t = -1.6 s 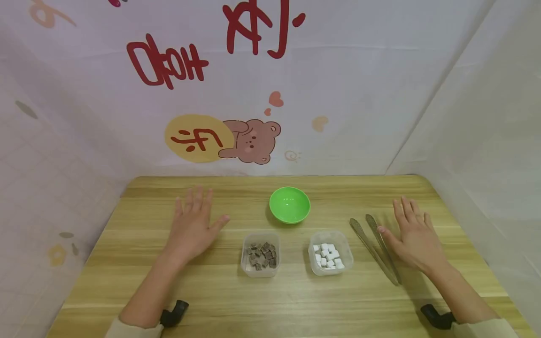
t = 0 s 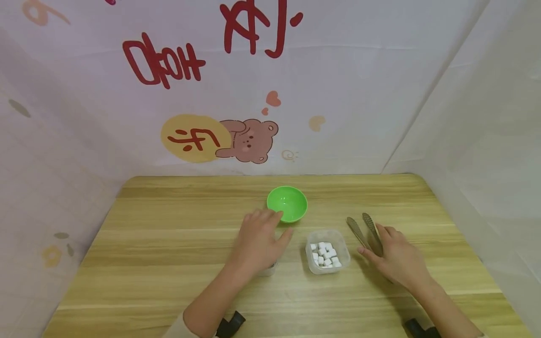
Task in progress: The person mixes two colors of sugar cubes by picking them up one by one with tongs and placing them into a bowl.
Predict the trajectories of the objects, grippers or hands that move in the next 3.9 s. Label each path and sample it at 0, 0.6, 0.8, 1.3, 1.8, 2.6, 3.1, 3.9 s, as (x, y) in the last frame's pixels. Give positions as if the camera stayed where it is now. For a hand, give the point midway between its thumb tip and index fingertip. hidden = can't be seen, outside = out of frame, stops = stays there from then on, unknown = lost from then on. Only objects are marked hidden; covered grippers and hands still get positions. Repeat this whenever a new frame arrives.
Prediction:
metal tongs: (374, 246) (374, 245) (373, 244) (377, 243) (381, 237) (384, 228) (386, 231) (363, 239)
left hand: (287, 223) (308, 240) (309, 250) (308, 254) stops
right hand: (371, 237) (372, 242) (373, 244) (378, 244) (384, 240) (385, 230) (385, 231) (361, 240)

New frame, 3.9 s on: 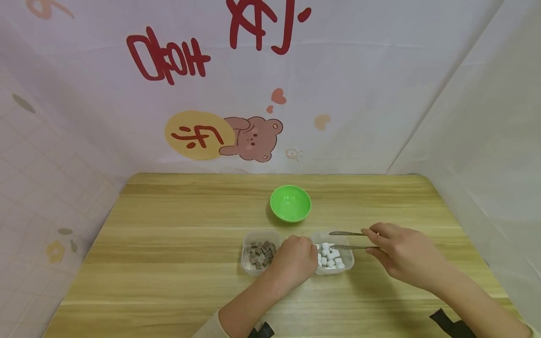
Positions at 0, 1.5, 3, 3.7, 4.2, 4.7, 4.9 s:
metal tongs: (369, 241) (357, 241) (333, 203) (360, 217) (367, 232) (358, 240) (354, 242)
right hand: (366, 242) (355, 245) (333, 206) (359, 217) (364, 232) (354, 242) (352, 245)

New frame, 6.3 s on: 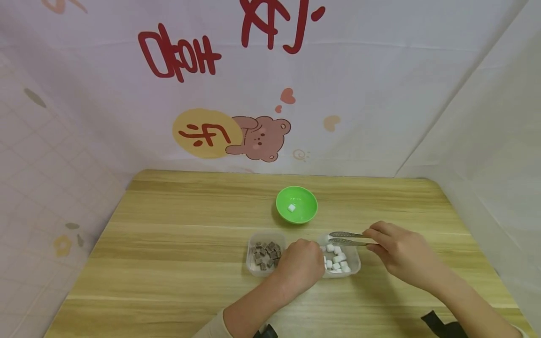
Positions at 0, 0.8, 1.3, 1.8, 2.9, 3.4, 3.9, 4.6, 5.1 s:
metal tongs: (368, 240) (349, 211) (334, 206) (344, 207) (375, 235) (369, 248) (363, 250) (360, 249) (366, 243)
white sugar cube: (331, 238) (311, 204) (300, 200) (292, 204) stops
white sugar cube: hidden hidden hidden hidden hidden hidden hidden (331, 255) (331, 244)
right hand: (368, 243) (351, 215) (335, 208) (344, 210) (375, 237) (371, 252) (366, 255) (369, 252) (363, 244)

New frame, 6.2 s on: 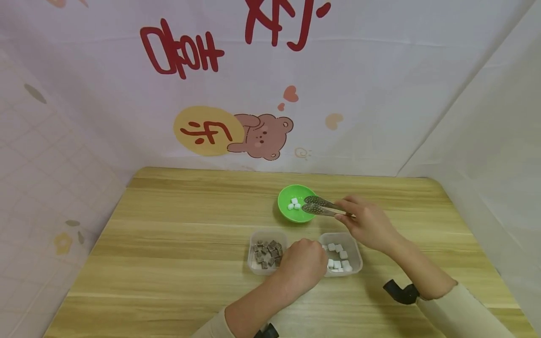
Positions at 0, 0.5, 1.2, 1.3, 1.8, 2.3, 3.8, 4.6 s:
metal tongs: (336, 209) (354, 215) (376, 232) (378, 235) (373, 245) (363, 247) (368, 233) (342, 208)
white sugar cube: hidden hidden hidden hidden hidden hidden (331, 228) (310, 202)
right hand: (337, 213) (355, 218) (375, 234) (375, 237) (372, 248) (364, 250) (367, 235) (341, 212)

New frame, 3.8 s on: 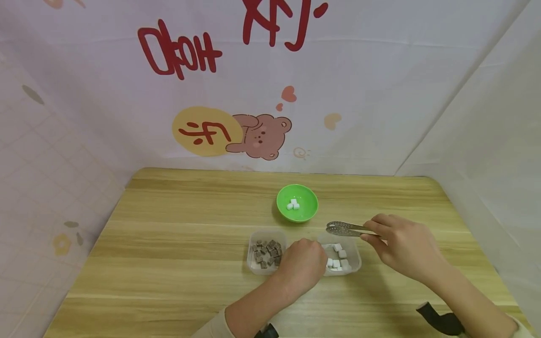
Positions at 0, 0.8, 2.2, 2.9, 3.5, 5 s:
metal tongs: (366, 232) (341, 207) (374, 235) (367, 247) (361, 249) (356, 214)
white sugar cube: (330, 227) (308, 201) (290, 210) stops
white sugar cube: hidden hidden hidden hidden (330, 258) (317, 207)
right hand: (366, 234) (340, 211) (369, 236) (367, 255) (365, 256) (356, 217)

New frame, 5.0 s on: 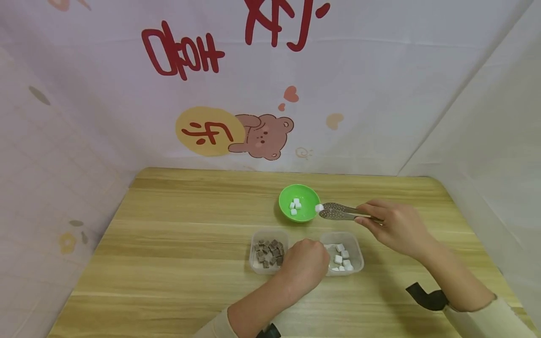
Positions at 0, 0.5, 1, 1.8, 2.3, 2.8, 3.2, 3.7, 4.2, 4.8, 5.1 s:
metal tongs: (358, 214) (349, 211) (370, 221) (379, 240) (372, 247) (365, 249) (363, 250) (368, 248) (371, 230) (345, 208) (345, 208)
white sugar cube: (319, 207) (297, 208) stops
white sugar cube: (338, 259) (338, 259) (338, 259) (338, 259) (338, 259) (338, 259) (336, 257) (336, 252) (334, 228) (314, 203) (302, 211)
right hand: (358, 218) (350, 215) (367, 221) (375, 241) (371, 252) (369, 257) (369, 258) (367, 253) (371, 232) (346, 211) (345, 212)

